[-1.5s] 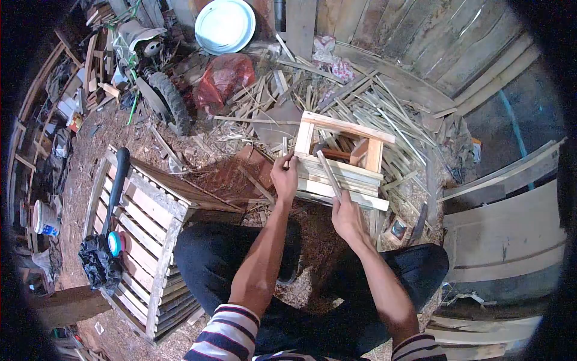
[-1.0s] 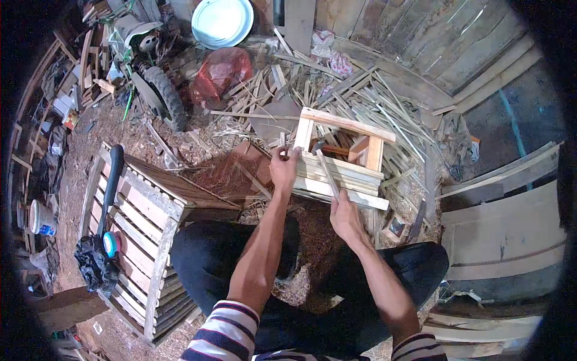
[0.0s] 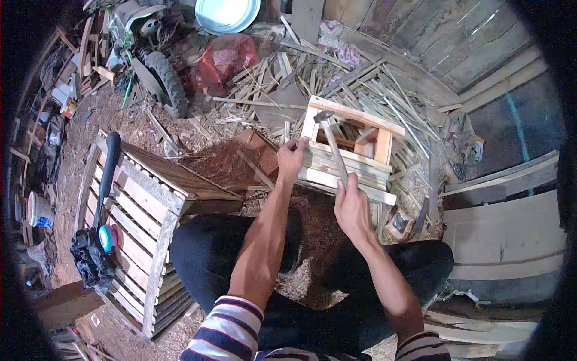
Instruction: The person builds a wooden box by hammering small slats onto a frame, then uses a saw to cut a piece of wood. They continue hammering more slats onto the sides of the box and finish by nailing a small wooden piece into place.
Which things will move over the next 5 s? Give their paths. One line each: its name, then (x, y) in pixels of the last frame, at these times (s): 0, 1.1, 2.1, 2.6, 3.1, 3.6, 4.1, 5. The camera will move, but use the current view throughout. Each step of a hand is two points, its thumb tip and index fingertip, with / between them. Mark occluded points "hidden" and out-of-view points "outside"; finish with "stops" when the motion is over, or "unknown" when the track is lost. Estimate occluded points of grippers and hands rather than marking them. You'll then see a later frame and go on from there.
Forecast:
claw hammer with wooden handle: (334, 147) (327, 161) (328, 156) (329, 151) (328, 161) (338, 150) (329, 156) (331, 155)

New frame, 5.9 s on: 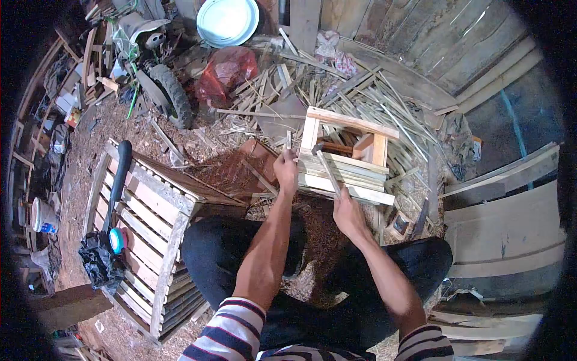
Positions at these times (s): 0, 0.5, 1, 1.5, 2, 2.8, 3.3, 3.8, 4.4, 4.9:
claw hammer with wooden handle: (328, 171) (326, 168) (399, 155) (403, 158) (397, 166) (432, 217) (415, 215) (413, 215) (408, 218) (413, 218)
left hand: (291, 150)/(297, 153) (302, 152)/(302, 154) (322, 149)/(316, 139) (375, 174)/(373, 166) (375, 185)/(382, 174) (406, 222)/(406, 219) (397, 221)/(399, 219) (400, 223)/(402, 221) stops
right hand: (337, 198)/(344, 192) (338, 193)/(344, 192) (398, 176)/(400, 180) (396, 176)/(397, 174) (391, 182)/(392, 182) (419, 229)/(420, 228) (408, 224)/(408, 227) (407, 224)/(406, 227) (399, 227)/(399, 226) (406, 227)/(406, 227)

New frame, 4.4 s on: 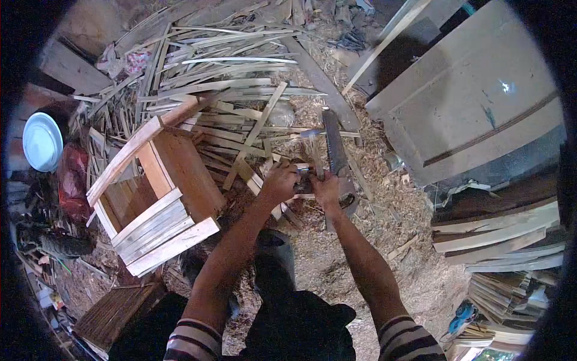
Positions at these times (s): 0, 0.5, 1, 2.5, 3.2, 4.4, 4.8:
right hand: (310, 176)/(310, 174) (311, 180)/(314, 177) (308, 184)/(313, 182) (321, 182)/(324, 179) (316, 181)/(319, 177) (310, 178)/(312, 178) (314, 181)/(317, 177)

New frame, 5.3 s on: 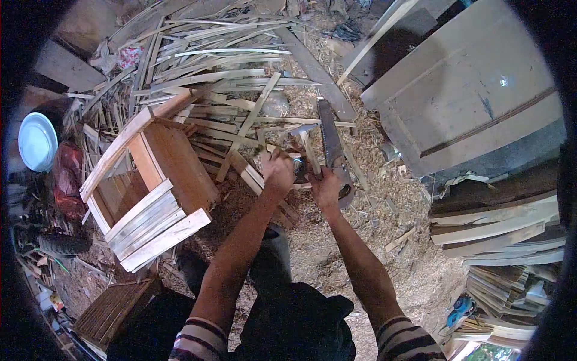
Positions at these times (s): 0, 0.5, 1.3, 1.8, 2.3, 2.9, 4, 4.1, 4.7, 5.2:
claw hammer with wooden handle: (310, 151) (314, 147) (329, 153) (321, 151) (323, 152) (322, 152) (322, 151) (326, 151) (325, 144) (314, 164)
left hand: (289, 165)/(285, 163) (297, 160)/(298, 159) (292, 172)/(295, 161) (294, 172)/(294, 167) (299, 168)/(300, 164) (298, 166)/(300, 161) (286, 175)/(289, 169) (286, 178)/(291, 170) (305, 169)/(307, 163) (259, 141)/(263, 125)
right hand: (307, 175)/(315, 172) (303, 170)/(308, 166) (318, 173)/(323, 173) (312, 168)/(317, 169) (313, 168)/(315, 169) (312, 170)/(316, 168) (308, 171)/(308, 171) (312, 171)/(312, 171) (314, 170)/(315, 169) (277, 130)/(275, 135)

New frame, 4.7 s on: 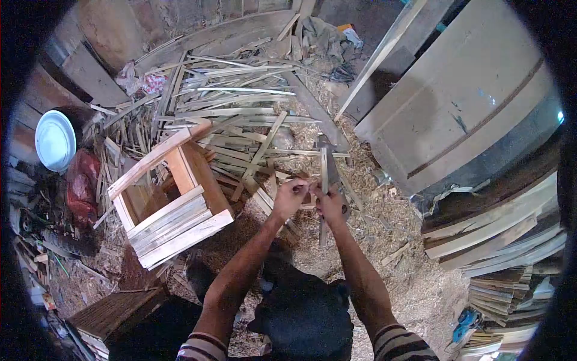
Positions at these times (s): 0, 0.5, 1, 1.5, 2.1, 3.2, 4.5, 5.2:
claw hammer with wooden handle: (324, 169) (314, 167) (226, 167) (240, 198) (240, 211) (233, 188) stops
left hand: (307, 188)/(309, 183) (280, 152)/(282, 143) (175, 189)/(176, 186) (191, 194)/(189, 192) (195, 193)/(193, 191) (196, 193)/(193, 191) (192, 199)/(194, 192) (194, 194)/(194, 192)
right hand: (315, 190)/(316, 189) (291, 145)/(289, 149) (214, 180)/(229, 175) (234, 213)/(244, 204) (236, 217)/(241, 216) (232, 199)/(240, 194) (228, 196)/(233, 196) (225, 202)/(247, 185)

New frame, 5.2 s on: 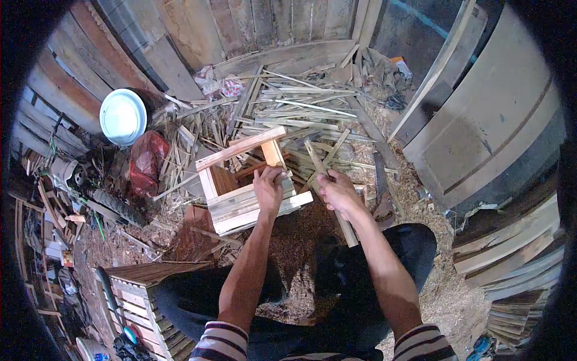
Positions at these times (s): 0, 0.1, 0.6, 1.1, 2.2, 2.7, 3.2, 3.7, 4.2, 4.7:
claw hammer with wooden handle: (320, 168) (320, 168) (305, 177) (299, 181) (302, 179) (299, 177) (297, 176) (296, 173) (298, 183) (304, 175)
left hand: (283, 175)/(283, 173) (283, 175)/(283, 173) (285, 176)/(282, 173) (284, 176)/(282, 174) (283, 175)/(281, 172) (276, 179)/(270, 180) stops
right hand: (317, 177)/(329, 172) (317, 177)/(327, 173) (315, 201)/(323, 196) (311, 203)/(318, 201) (314, 203)/(320, 197) stops

